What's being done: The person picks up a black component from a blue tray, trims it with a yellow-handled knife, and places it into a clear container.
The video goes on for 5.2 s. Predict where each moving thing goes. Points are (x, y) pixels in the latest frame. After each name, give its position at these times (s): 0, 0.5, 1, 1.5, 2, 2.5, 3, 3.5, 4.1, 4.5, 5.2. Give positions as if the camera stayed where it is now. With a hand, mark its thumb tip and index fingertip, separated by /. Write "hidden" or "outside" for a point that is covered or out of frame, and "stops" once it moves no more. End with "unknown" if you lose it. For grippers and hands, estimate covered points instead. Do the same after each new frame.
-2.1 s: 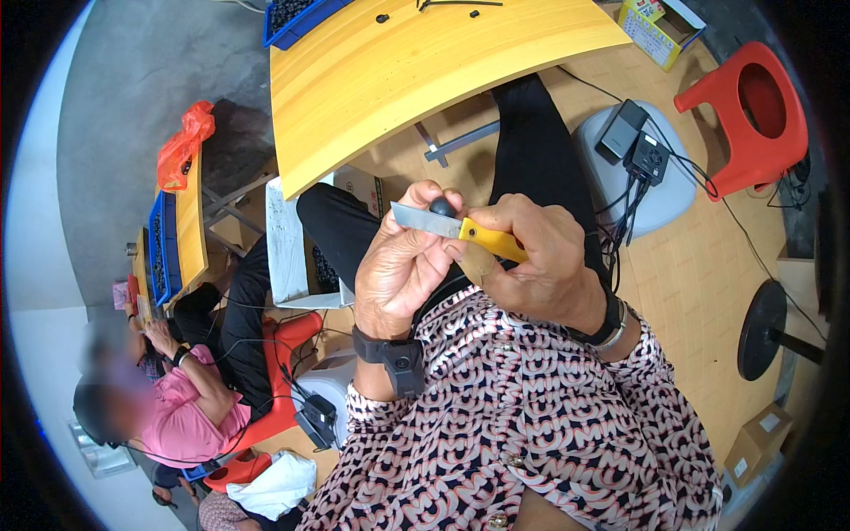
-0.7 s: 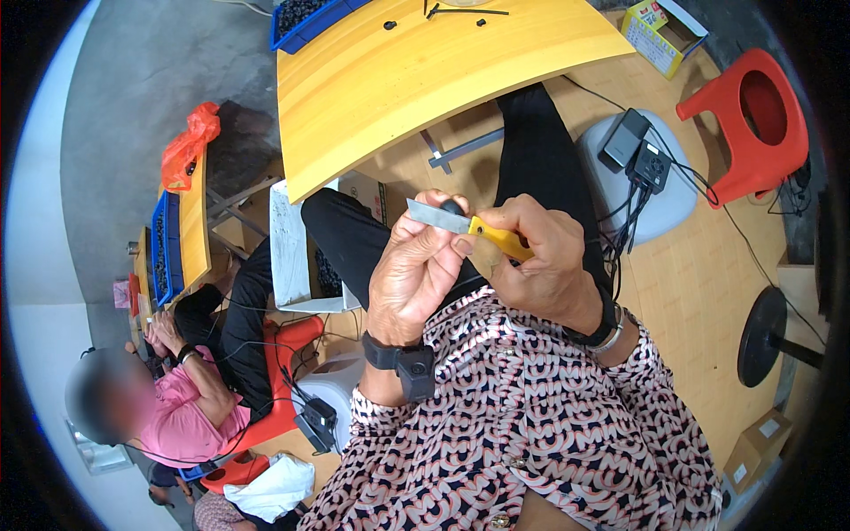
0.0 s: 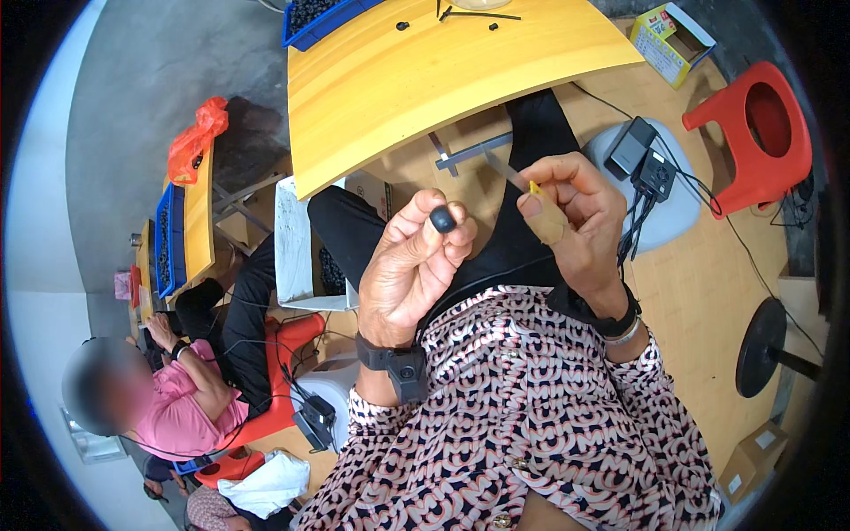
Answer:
yellow-handled knife: (530, 187) (487, 243) (476, 242) (478, 240) (479, 238) (519, 191) (495, 227) (462, 292) (486, 272) (536, 220) (538, 192)
small black rounded component: (442, 219) (450, 216) (449, 217) (450, 217) (451, 218) (445, 236) (445, 226) (449, 228) (381, 235) hidden hidden
left hand: (428, 236)/(436, 197) (429, 234)/(438, 197) (432, 239)/(436, 198) (432, 235)/(436, 199) (434, 235)/(437, 202) (433, 242)/(437, 217) (423, 236)/(442, 203) (429, 237)/(444, 210) (363, 243)/(370, 222) (270, 266)/(268, 255) (393, 35)/(396, 31)
right hand: (519, 201)/(531, 186) (478, 262)/(497, 235) (467, 260)/(495, 234) (471, 256)/(495, 232) (476, 256)/(497, 232) (510, 205)/(530, 194) (475, 242)/(476, 193) (469, 270)/(449, 248) (487, 266)/(470, 242) (530, 225)/(521, 198) (526, 204)/(544, 189)

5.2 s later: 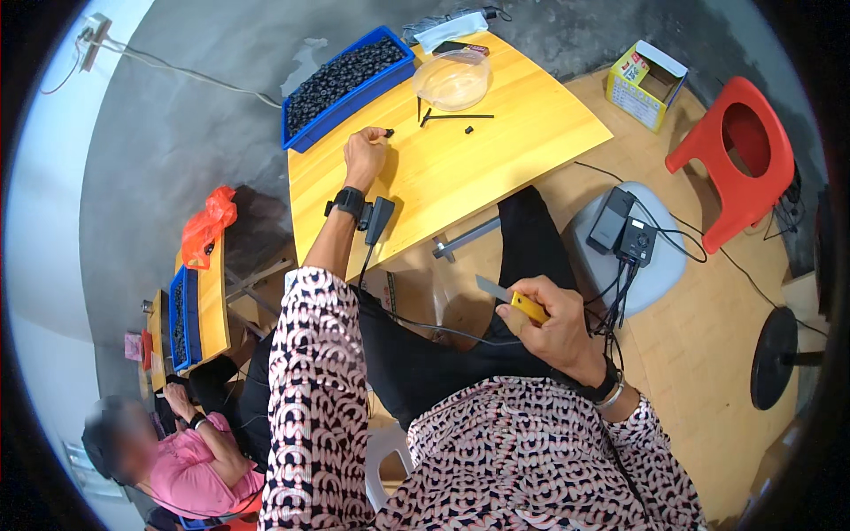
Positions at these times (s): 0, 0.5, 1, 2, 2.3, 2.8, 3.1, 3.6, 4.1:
yellow-handled knife: (513, 297) (514, 295) (517, 295) (517, 305) (492, 328) (463, 344) stops
small black rounded component: (389, 133) (387, 138) (398, 252) (421, 324) (425, 323) (433, 330) stops
left hand: (382, 139)/(385, 134) (384, 141)/(387, 135) (393, 248)/(403, 221) (405, 318)/(419, 287) (408, 316)/(422, 288) (413, 334)/(431, 294) (416, 338)/(431, 298) stops
right hand: (503, 309)/(518, 294) (506, 306)/(519, 291) (506, 307)/(519, 292) (502, 317)/(521, 295) (479, 343)/(501, 321) (457, 357)/(473, 331) stops

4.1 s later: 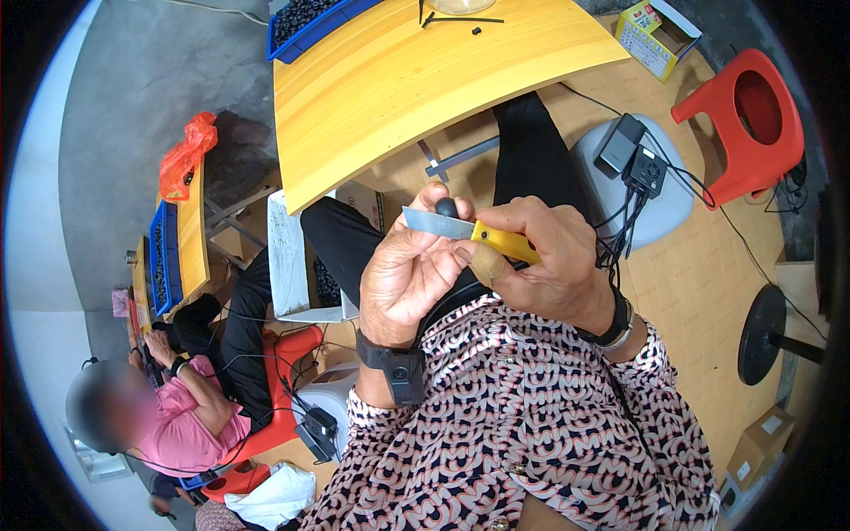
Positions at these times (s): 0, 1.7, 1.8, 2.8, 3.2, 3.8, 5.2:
yellow-handled knife: (474, 231) (481, 218) (483, 211) (464, 218) (541, 179) (568, 157) (585, 98)
small black rounded component: (446, 208) (451, 208) (452, 216) (453, 228) (324, 247) hidden hidden
left hand: (420, 230)/(437, 187) (434, 221)/(443, 200) (434, 225)/(443, 204) (428, 233)/(444, 215) (309, 258)/(315, 246) (236, 197)/(243, 180) (357, 4)/(320, 6)
right hand: (467, 249)/(493, 221) (485, 219)/(501, 211) (489, 210)/(504, 203) (452, 243)/(455, 224) (520, 192)/(525, 201) (562, 163)/(565, 167) (565, 97)/(563, 109)

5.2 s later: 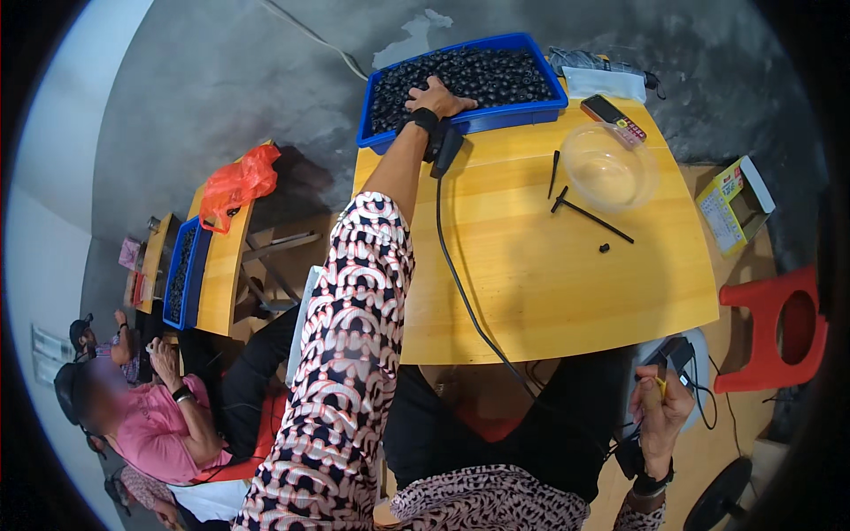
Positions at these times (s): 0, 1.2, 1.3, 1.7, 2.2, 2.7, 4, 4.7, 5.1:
yellow-handled knife: (661, 381) (654, 402) (652, 407) (651, 434) (654, 454) (639, 433) (604, 331) (588, 414) (592, 419)
blue tray of black components: (461, 85) (459, 86) (460, 88) (455, 127) (445, 214) (447, 192) (478, 294) (494, 337) (494, 337)
left hand: (474, 103)/(431, 82) (431, 111)/(409, 118) (431, 122)/(409, 125) (427, 179)/(425, 163) (493, 260)/(481, 246) (342, 230)/(335, 213) (391, 334)/(385, 318) (494, 304)/(498, 284) (451, 285)/(458, 272)
right hand: (647, 378)/(639, 376) (642, 400)/(635, 399) (641, 403)/(634, 402) (639, 433)/(632, 427) (641, 454)/(633, 448) (625, 434)/(613, 427) (592, 343)/(586, 322) (578, 424)/(575, 414) (577, 429)/(572, 422)

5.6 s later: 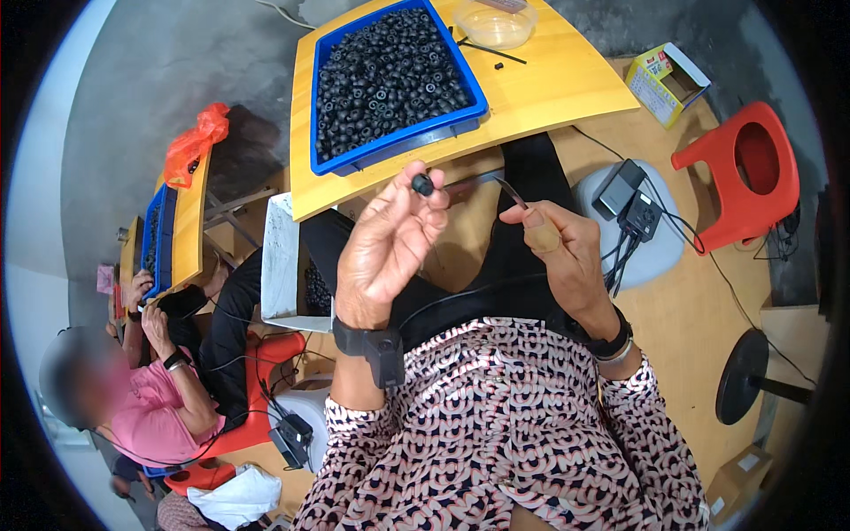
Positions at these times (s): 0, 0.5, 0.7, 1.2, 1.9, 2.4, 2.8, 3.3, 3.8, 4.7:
yellow-handled knife: (525, 207) (528, 246) (520, 247) (507, 270) (481, 290) (481, 290) (483, 290) (483, 290) (482, 287) (515, 225)
small black rounded component: (422, 185) (436, 243) (434, 252) (434, 260) (454, 267) (457, 268) (460, 269) (460, 272) (458, 272) (435, 281)
left hand: (400, 193)/(418, 163) (430, 254)/(439, 220) (421, 268)/(432, 233) (416, 270)/(434, 240) (429, 282)/(455, 245) (432, 281)/(461, 247) (436, 283)/(465, 248) (438, 285)/(459, 251) (438, 281)/(451, 256) (422, 283)/(439, 265)
right hand: (526, 217)/(512, 223) (521, 255)/(523, 242) (509, 259)/(522, 240) (497, 280)/(516, 255) (474, 303)/(495, 280) (475, 304)/(498, 281) (476, 304)/(499, 281) (480, 304)/(498, 281) (485, 299)/(495, 278) (516, 230)/(524, 232)

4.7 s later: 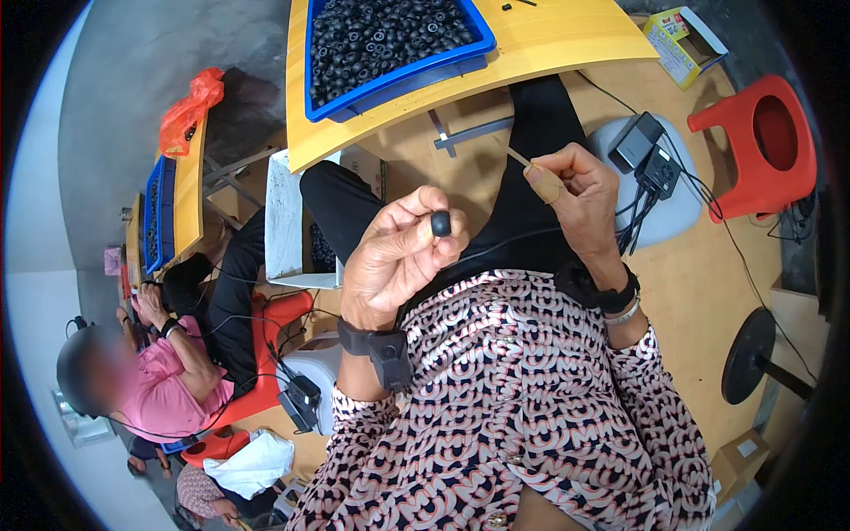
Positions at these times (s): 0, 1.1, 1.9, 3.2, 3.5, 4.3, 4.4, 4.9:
yellow-handled knife: (530, 166) (557, 142) (539, 165) (514, 223) (500, 231) stops
small black rounded component: hidden hidden hidden (452, 185) (458, 196) (465, 200) stops
left hand: (426, 227)/(446, 206) (261, 225)/(259, 209) (358, 56)/(355, 49) (436, 204)/(449, 163) (436, 217)/(456, 172) (452, 227)/(456, 176) (452, 227)/(456, 173) (453, 226)/(461, 183)
right hand: (531, 172)/(539, 174) (555, 151)/(556, 145) (536, 171)/(541, 165) (501, 237)/(527, 209) (489, 245)/(514, 219) stops

